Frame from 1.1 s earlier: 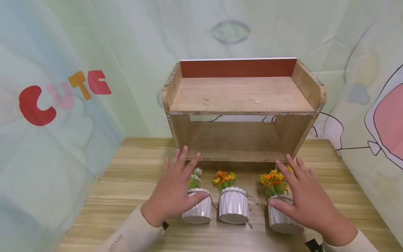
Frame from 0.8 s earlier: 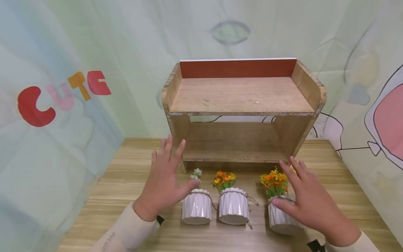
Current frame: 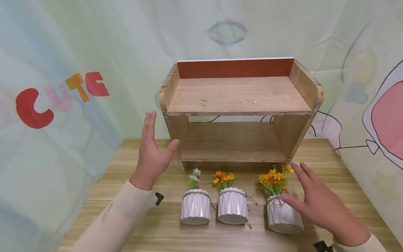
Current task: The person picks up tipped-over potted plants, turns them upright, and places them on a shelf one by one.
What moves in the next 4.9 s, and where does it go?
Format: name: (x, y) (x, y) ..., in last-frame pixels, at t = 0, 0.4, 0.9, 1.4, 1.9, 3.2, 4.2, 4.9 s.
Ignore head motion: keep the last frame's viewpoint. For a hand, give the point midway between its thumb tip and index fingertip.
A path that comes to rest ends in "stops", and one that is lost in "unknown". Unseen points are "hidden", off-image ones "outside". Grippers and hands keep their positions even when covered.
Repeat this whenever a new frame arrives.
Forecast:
left hand: (161, 125) (157, 111) (157, 100) (163, 94) (163, 92) (166, 97) stops
right hand: (276, 178) (281, 177) (282, 178) (284, 179) (286, 181) (275, 200) stops

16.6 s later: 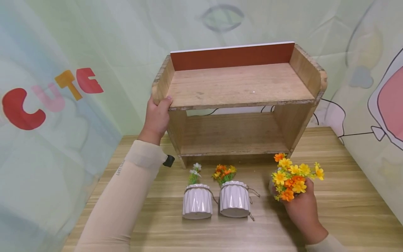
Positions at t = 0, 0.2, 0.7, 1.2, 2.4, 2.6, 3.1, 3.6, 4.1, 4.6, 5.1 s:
white pot with yellow and orange flowers: (291, 180) (291, 180) (291, 179) hidden (291, 180) (291, 180) (290, 179) (288, 181) (288, 178) (290, 173) (291, 168)

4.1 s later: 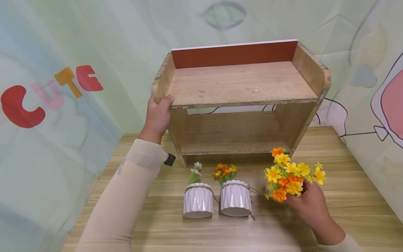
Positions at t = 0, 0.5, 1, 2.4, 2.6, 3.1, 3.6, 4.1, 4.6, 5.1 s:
white pot with yellow and orange flowers: (289, 178) (292, 172) (293, 167) (294, 162) (295, 162) (295, 162) (296, 162) (297, 162) (297, 161) (296, 157)
right hand: (274, 182) (276, 174) (278, 170) (280, 165) (281, 165) (280, 164) (281, 162) (282, 163) (282, 162) (282, 158)

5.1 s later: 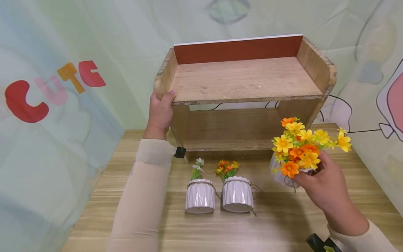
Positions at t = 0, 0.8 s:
white pot with yellow and orange flowers: (299, 155) (299, 141)
right hand: (285, 156) (284, 144)

